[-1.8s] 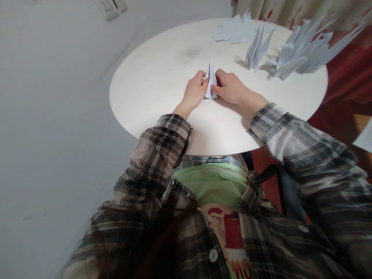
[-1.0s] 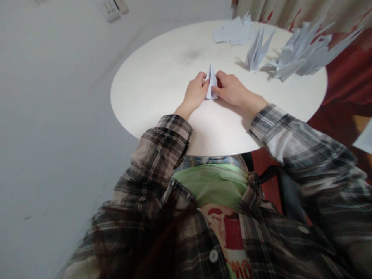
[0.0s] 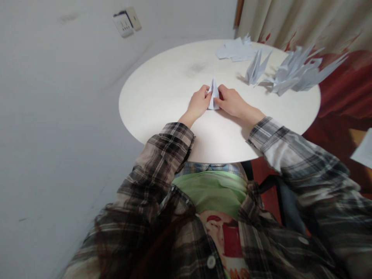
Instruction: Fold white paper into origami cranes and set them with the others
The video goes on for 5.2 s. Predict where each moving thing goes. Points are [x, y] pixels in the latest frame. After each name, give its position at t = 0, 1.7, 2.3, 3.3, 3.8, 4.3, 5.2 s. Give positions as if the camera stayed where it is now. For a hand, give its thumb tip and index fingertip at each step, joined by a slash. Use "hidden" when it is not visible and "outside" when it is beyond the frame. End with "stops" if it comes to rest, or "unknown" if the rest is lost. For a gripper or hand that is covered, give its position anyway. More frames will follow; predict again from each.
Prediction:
partly folded white paper crane: [213, 96] [206, 98] [215, 81] [218, 79] [215, 84] stops
left hand: [211, 92]/[214, 92] [198, 75]/[197, 79] [212, 87]/[212, 90] [212, 84]/[213, 86] [214, 91]/[213, 92] [211, 91]/[211, 90] [211, 89]/[212, 91]
right hand: [213, 99]/[212, 95] [205, 101]/[210, 103] [212, 89]/[212, 88] [215, 84]/[217, 88] [216, 89]/[217, 92] [217, 87]/[216, 86] [216, 83]/[219, 89]

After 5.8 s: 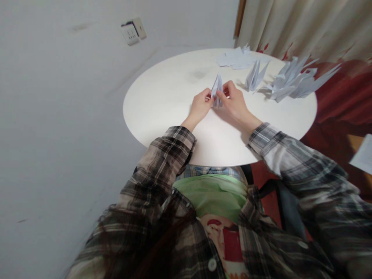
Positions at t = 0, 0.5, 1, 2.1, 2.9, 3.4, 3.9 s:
left hand: [214, 98]/[213, 100] [218, 98]/[215, 101] [218, 93]/[214, 102] [219, 91]/[217, 99] [215, 92]/[214, 97] [215, 90]/[213, 97] [216, 88]/[212, 96]
right hand: [216, 93]/[222, 94] [219, 91]/[222, 97] [219, 85]/[224, 96] [221, 86]/[223, 93] [220, 90]/[223, 95] stops

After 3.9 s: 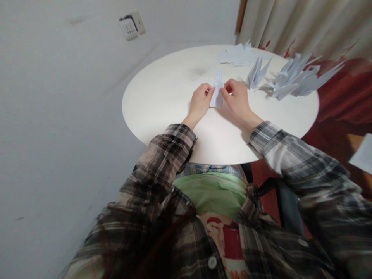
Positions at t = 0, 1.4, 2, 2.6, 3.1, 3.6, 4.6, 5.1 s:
partly folded white paper crane: [217, 91] [217, 96] [216, 97] [216, 101] stops
left hand: [216, 85]/[213, 93] [216, 88]/[212, 96] [216, 89]/[212, 98] [215, 92]/[213, 99] [214, 95]/[213, 101] stops
right hand: [218, 87]/[219, 92] [216, 88]/[218, 94] [215, 88]/[220, 96] [215, 92]/[218, 97] [216, 95]/[216, 99] stops

